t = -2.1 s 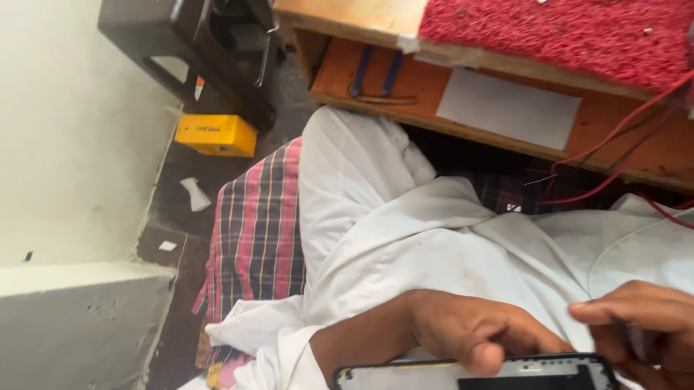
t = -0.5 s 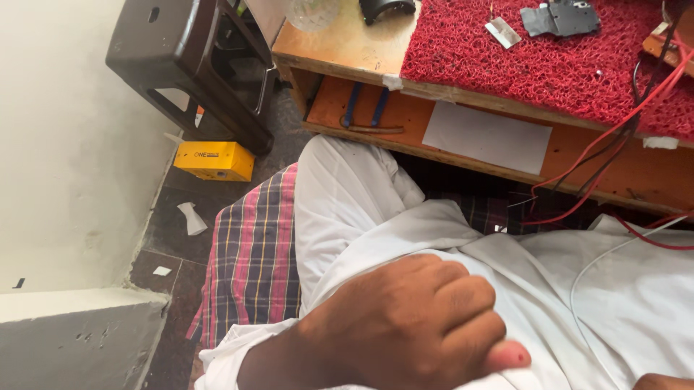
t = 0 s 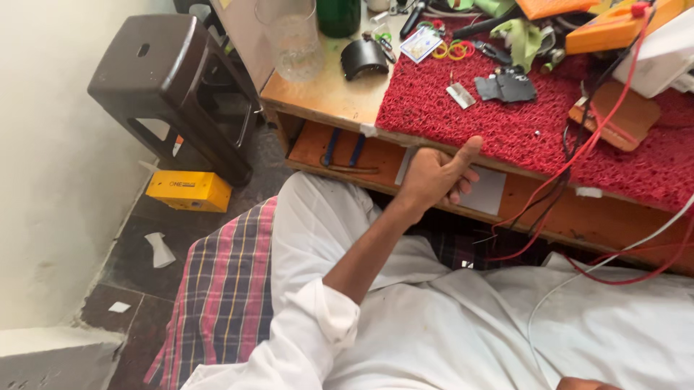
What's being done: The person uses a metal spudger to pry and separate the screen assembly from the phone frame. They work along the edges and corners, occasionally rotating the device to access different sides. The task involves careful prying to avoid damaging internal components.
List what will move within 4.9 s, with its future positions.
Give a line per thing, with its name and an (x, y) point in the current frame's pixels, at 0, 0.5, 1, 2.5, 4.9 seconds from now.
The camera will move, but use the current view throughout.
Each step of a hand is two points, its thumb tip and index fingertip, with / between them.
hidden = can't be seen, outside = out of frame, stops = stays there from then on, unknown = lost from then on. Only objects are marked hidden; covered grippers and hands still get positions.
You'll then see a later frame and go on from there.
left hand: (474, 142)/(472, 180) (472, 153)/(479, 163) (421, 158)/(416, 201) (408, 196)/(394, 208) (407, 177)/(393, 187)
right hand: (564, 382)/(557, 378) (585, 363)/(578, 364) (589, 352)/(580, 358) (564, 348)/(563, 363) (525, 346)/(504, 370)

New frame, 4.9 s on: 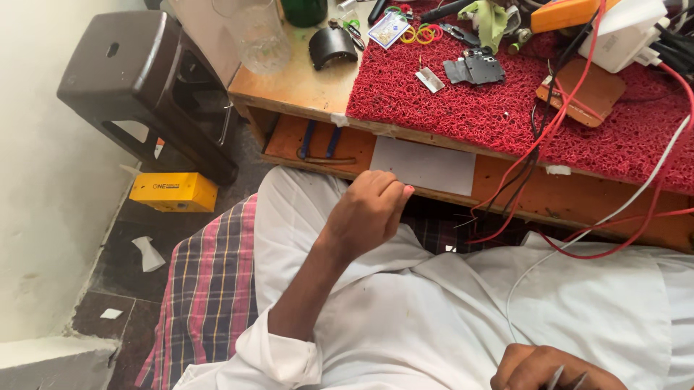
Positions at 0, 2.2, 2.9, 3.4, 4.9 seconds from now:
metal tweezer-like prying tool: (565, 380) outside outside outside hidden
left hand: (409, 190)/(394, 201) (451, 190)/(430, 207) (428, 185)/(426, 235) (421, 197)/(429, 235) (344, 143)/(354, 140)
right hand: (552, 378)/outside outside outside outside (499, 389)/outside

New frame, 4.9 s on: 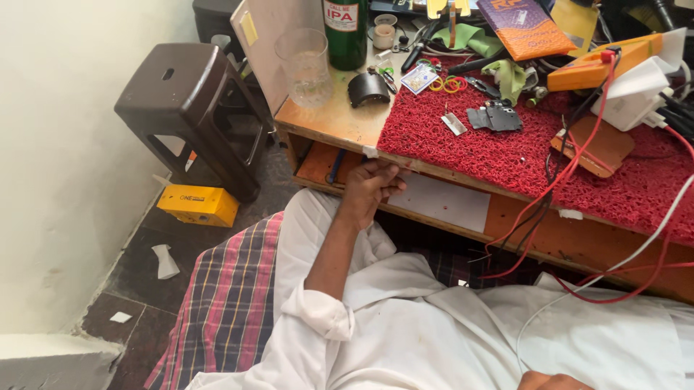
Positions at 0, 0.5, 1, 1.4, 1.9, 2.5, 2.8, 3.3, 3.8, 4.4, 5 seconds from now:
silver and black phone frame: hidden hidden hidden (413, 321) (343, 260) (334, 246) (334, 244) (334, 245) (340, 249) stops
metal tweezer-like prying tool: hidden hidden hidden (554, 315) (453, 313) (436, 313) stops
left hand: (395, 164)/(402, 163) (363, 151)/(371, 156) (363, 159)/(370, 157) (376, 331)/(422, 271) (296, 241)/(353, 210) (299, 241)/(347, 207) (300, 242)/(347, 207) (303, 243)/(349, 209) (310, 251)/(351, 213) (313, 253)/(352, 215) (309, 260)/(355, 221)

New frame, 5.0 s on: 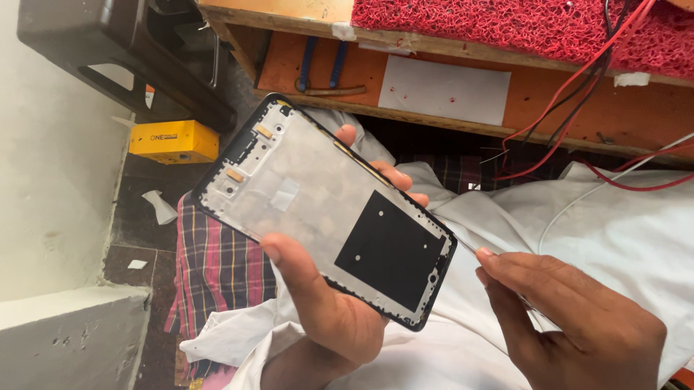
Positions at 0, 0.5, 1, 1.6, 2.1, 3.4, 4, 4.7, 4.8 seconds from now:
metal tweezer-like prying tool: (497, 272) (490, 267) (485, 270) (498, 287) (502, 277) (482, 257) stops
left hand: (260, 248)/(346, 144) (237, 239)/(341, 135) (236, 247)/(319, 131) (238, 250)/(320, 141) (242, 261)/(315, 135) (252, 255)/(325, 137) (255, 257)/(311, 130) (262, 274)/(305, 141) (262, 274)/(308, 141)
right hand: (487, 271)/(491, 255) (481, 273)/(486, 258) (476, 273)/(481, 262) (478, 274)/(484, 254) (480, 265)/(492, 249) (492, 259)/(491, 245) (489, 255)/(496, 233) (481, 256)/(488, 240) (480, 256)/(486, 240)

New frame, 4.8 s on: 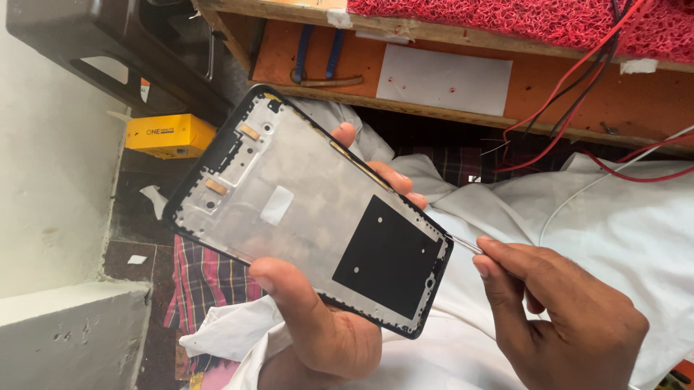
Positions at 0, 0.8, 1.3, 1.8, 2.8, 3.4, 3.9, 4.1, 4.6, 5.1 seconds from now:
metal tweezer-like prying tool: (480, 251) (477, 254) (478, 252) (493, 271) (478, 251) (477, 252) (471, 252) (470, 251) (498, 267) (477, 255)
left hand: (243, 279)/(300, 133) (229, 289)/(305, 135) (237, 290)/(320, 134) (240, 280)/(343, 143) (252, 281)/(340, 138) (253, 276)/(337, 137) (253, 269)/(321, 137) (254, 268)/(325, 141) (249, 261)/(340, 143) (241, 223)/(351, 148)
right hand: (482, 254)/(488, 238) (479, 263)/(485, 240) (488, 255)/(479, 240) (477, 270)/(488, 250) (481, 259)/(495, 245) (480, 263)/(489, 248) (479, 259)/(480, 248) (480, 255)/(477, 244) (474, 263)/(476, 244) (466, 262)/(463, 239)

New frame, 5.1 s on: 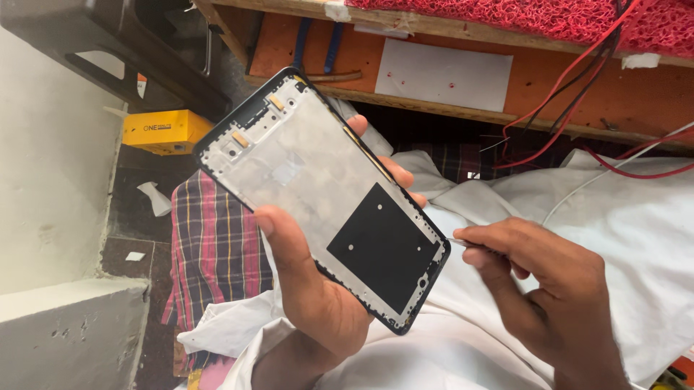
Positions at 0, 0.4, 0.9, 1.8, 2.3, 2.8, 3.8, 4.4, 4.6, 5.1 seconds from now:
silver and black phone frame: (324, 198) (334, 194) (349, 191) (356, 197) (359, 197) (362, 194) (366, 194) (368, 192) (365, 192) (368, 201)
metal tweezer-like prying tool: (477, 247) (476, 246) (494, 253) (484, 251) (457, 251) (465, 248) (484, 269) (470, 272) (486, 269) (465, 284)
left hand: (255, 213)/(357, 143) (257, 195)/(365, 140) (276, 174)/(380, 130) (296, 178)/(389, 140) (302, 174)/(393, 138) (304, 169)/(394, 134) (310, 169)/(400, 134) (313, 174)/(402, 135) (307, 172)/(398, 139) (308, 171)/(405, 154)
right hand: (467, 254)/(464, 232) (471, 252)/(473, 236) (467, 256)/(469, 239) (466, 258)/(464, 239) (468, 257)/(461, 238) (469, 256)/(464, 234) (468, 282)/(473, 264) (467, 279)/(469, 265) (474, 279)/(473, 268) (479, 291)/(475, 274)

